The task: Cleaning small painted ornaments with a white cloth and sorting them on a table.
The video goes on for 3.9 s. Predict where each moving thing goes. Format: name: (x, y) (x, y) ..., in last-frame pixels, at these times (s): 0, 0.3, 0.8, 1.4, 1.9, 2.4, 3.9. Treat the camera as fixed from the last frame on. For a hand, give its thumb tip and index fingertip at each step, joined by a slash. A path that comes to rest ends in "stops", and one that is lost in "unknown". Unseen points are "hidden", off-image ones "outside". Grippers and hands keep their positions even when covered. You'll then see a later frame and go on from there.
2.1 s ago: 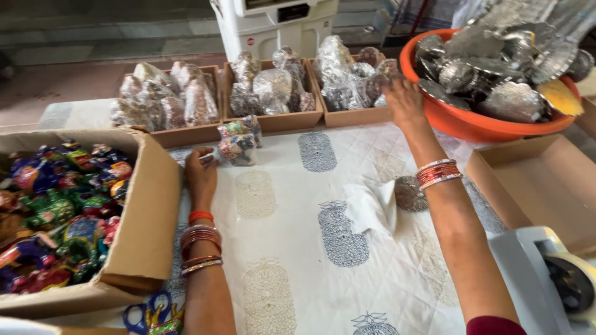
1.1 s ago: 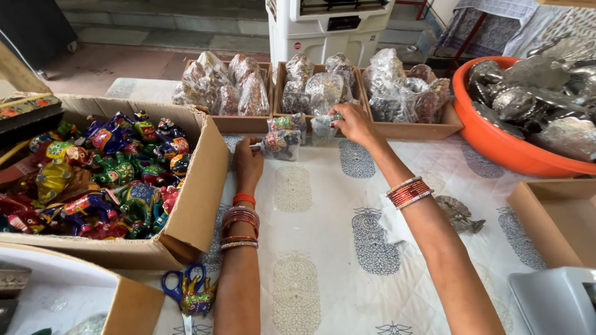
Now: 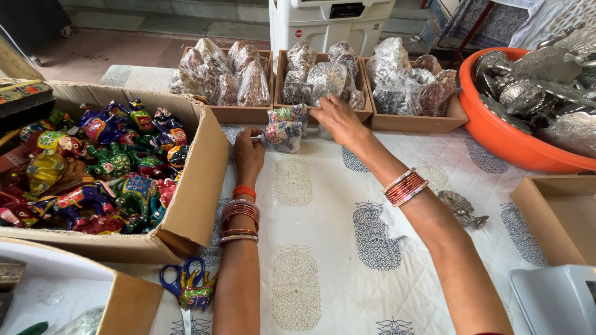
small yellow-green painted figurine: (197, 292) (197, 292) (197, 292) (197, 292) (197, 292) (197, 292) (111, 184)
left hand: (257, 142)/(260, 133) (258, 142)/(260, 133) (257, 142)/(260, 132) (258, 142)/(260, 131) (254, 142)/(247, 130) (276, 187)/(249, 167) (290, 196)/(285, 188)
right hand: (335, 120)/(322, 114) (341, 125)/(328, 98) (342, 130)/(336, 110) (336, 130)/(332, 111) (393, 123)/(422, 83) outside/(266, 316) (117, 189)/(47, 173)

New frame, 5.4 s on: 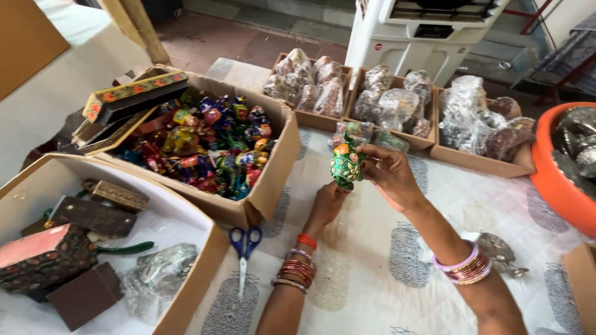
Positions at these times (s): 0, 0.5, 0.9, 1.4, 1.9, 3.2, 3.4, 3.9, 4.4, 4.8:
green floral elephant figurine: (346, 164) (401, 163) (366, 213) (366, 215) stops
green elephant with blue saddle: hidden hidden hidden hidden (200, 157) (381, 217) (351, 208) (336, 204) stops
left hand: (347, 192)/(345, 189) (338, 196)/(343, 190) (328, 183)/(329, 177) (331, 187)/(331, 182) (329, 187)/(331, 180) (335, 189)/(336, 180) (316, 181)/(317, 176) (312, 181)/(311, 177) (322, 181)/(319, 176) (326, 186)/(326, 183)
right hand: (361, 168)/(353, 154) (411, 174)/(411, 159) (379, 211)/(372, 205) (225, 175)/(214, 147) (207, 177)/(196, 147) (380, 231)/(389, 206) (362, 221)/(344, 208) (321, 159)/(295, 152) (253, 147)/(244, 140) (247, 142)/(242, 137)

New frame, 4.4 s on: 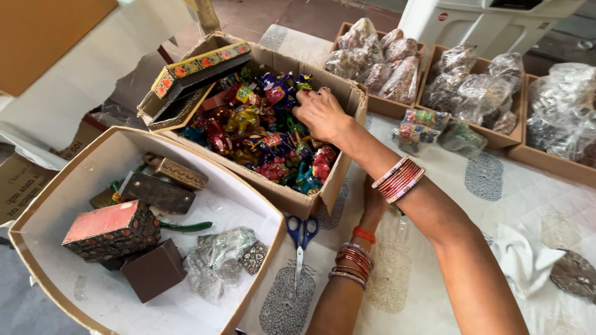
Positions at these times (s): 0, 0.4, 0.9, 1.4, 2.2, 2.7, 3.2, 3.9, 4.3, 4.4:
green elephant with red saddle: hidden hidden hidden hidden (387, 139) (451, 193) stops
right hand: (313, 124)/(304, 116) (308, 119)/(302, 112) (324, 105)/(307, 103) (311, 114)/(307, 115) (423, 134)/(418, 125) (473, 199)/(469, 193) (392, 133)/(385, 126) (261, 110)/(224, 93) (262, 100)/(226, 89) (263, 105)/(229, 87)

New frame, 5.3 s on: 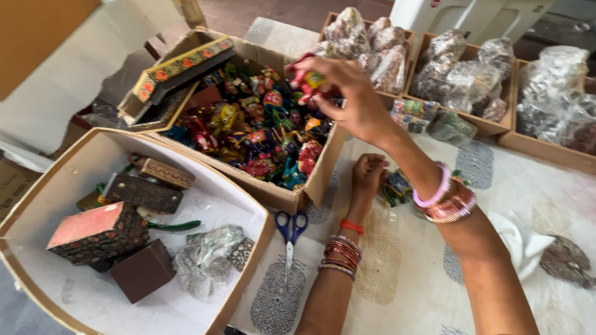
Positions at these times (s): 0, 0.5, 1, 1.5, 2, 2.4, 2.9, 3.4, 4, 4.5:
red elephant figurine: (312, 82) (367, 151) (368, 174) stops
blue figurine with pink feet: hidden hidden hidden (250, 147) (440, 179) (511, 224) (487, 226) (450, 218) (474, 242) (475, 260)
left hand: (380, 162)/(381, 157) (336, 156)/(335, 147) (335, 155)/(344, 149) (357, 166)/(348, 155) (365, 167)/(355, 157) (488, 270)/(494, 248) (474, 247)/(476, 219) (442, 237)/(446, 207) (464, 254)/(473, 234) (466, 280)/(469, 245)
right hand: (312, 101)/(303, 68) (371, 165)/(360, 139) (309, 152)/(301, 141) (254, 161)/(255, 138) (435, 194)/(450, 176) (501, 238)/(524, 214) (506, 253)/(509, 226) (516, 258)/(545, 238) (498, 259)/(536, 237) (362, 317)/(345, 304)

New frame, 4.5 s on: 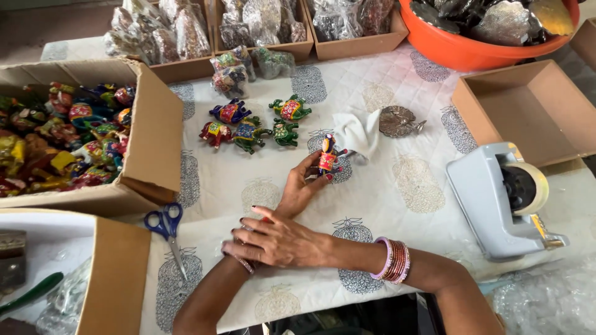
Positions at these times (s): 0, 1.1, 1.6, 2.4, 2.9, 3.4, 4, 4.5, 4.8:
blue figurine with pink feet: (328, 158) (333, 159) (319, 152) (315, 150) (308, 157) (297, 144) (285, 128) (289, 134) (296, 144)
white cloth: (358, 132) (358, 132) (343, 130) (312, 122) (301, 130) (306, 140) (298, 146) (302, 142) (308, 147)
left hand: (328, 177)/(320, 150) (333, 175)/(326, 153) (307, 161)/(312, 146) (304, 154)/(309, 139) (301, 159)/(302, 143) (315, 169)/(310, 152) (289, 153)/(286, 138) (299, 158)/(289, 135) (305, 164)/(295, 136)
right hand: (252, 253)/(225, 250) (281, 250)/(258, 212) (340, 157)/(341, 129) (330, 145)/(314, 125) (325, 153)/(309, 138) (320, 160)/(304, 148) (315, 170)/(300, 149) (317, 168)/(308, 145) (320, 166)/(311, 139)

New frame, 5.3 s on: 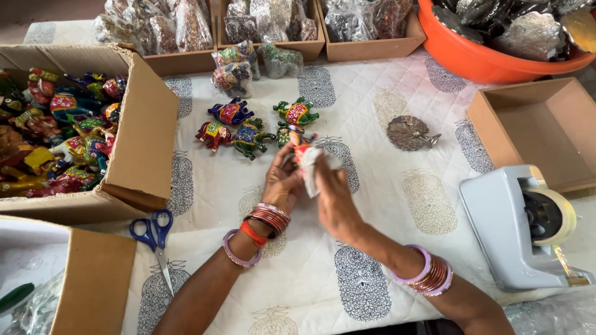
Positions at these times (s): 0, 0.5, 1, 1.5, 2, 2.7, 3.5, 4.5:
blue figurine with pink feet: (301, 151) (301, 150) (291, 135) (274, 126) (273, 135) (297, 148) (287, 145) (276, 145)
white cloth: (315, 167) (306, 174) (305, 152) (299, 150) (294, 154) (318, 146) (313, 143) (306, 151)
left hand: (309, 174)/(299, 141) (305, 174)/(295, 143) (294, 164)/(289, 146) (282, 161)/(286, 146) (281, 160)/(270, 138) (295, 169)/(285, 140) (292, 163)/(284, 147) (285, 163)/(273, 142)
right hand: (325, 184)/(318, 158) (322, 189)/(314, 160) (312, 186)/(305, 153) (297, 184)/(297, 156) (296, 186)/(287, 157) (315, 164)/(319, 131) (307, 178)/(299, 150) (307, 177)/(299, 157)

